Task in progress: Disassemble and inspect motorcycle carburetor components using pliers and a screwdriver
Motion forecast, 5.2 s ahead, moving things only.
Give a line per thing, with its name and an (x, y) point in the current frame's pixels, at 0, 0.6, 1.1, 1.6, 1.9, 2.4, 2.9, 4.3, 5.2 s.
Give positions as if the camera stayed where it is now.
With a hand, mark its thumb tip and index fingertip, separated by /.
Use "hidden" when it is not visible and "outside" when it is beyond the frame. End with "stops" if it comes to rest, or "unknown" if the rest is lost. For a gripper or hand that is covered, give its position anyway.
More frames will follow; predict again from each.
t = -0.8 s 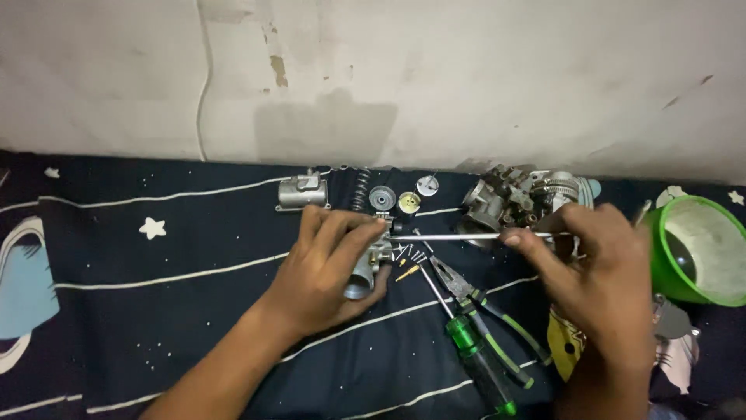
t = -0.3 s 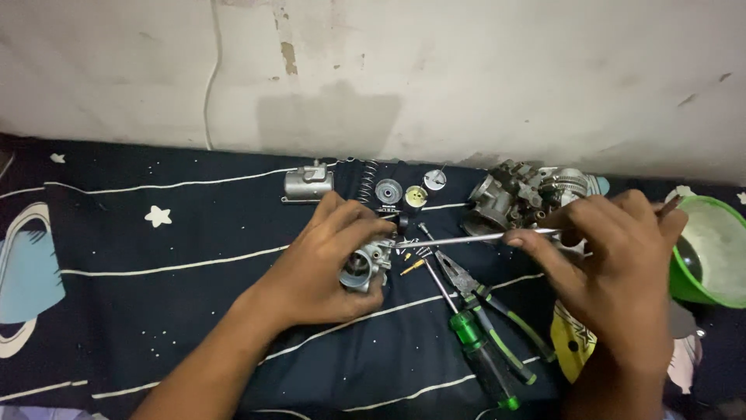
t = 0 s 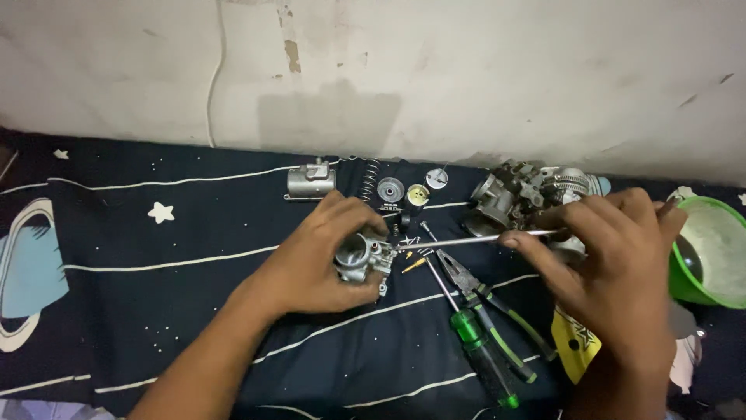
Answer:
silver carburetor body: (365, 258) (363, 250) (372, 249) stops
long metal T-handle screwdriver: (495, 238) (491, 223) (487, 217) (503, 208) (501, 209) (501, 211) (502, 210) (499, 210) (498, 218)
left hand: (375, 284)/(383, 237) (371, 260)/(385, 215) (381, 252)/(410, 219) (390, 246)/(411, 219) stops
right hand: (507, 242)/(550, 236) (503, 228)/(558, 215) (487, 167)/(529, 158) (504, 144)/(540, 142) (503, 144)/(538, 145) (500, 146)/(538, 147) (503, 146)/(538, 144) (491, 147)/(539, 149) (504, 139)/(543, 131)

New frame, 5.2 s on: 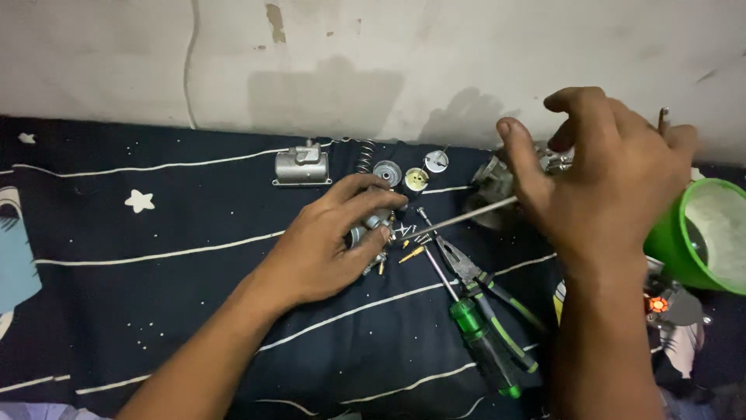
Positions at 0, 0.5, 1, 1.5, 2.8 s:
silver carburetor body: (369, 232) (367, 232) (364, 230) (366, 226) (367, 216)
long metal T-handle screwdriver: (501, 203) (498, 201) (496, 229) (469, 275) (426, 310)
left hand: (386, 233)/(407, 202) (383, 233)/(406, 204) (382, 230)/(398, 199) (367, 213)/(383, 180) (368, 211)/(366, 162)
right hand: (509, 117)/(553, 107) (485, 153)/(562, 140) (476, 159)/(530, 161) (440, 221)/(486, 211) (408, 277)/(422, 265)

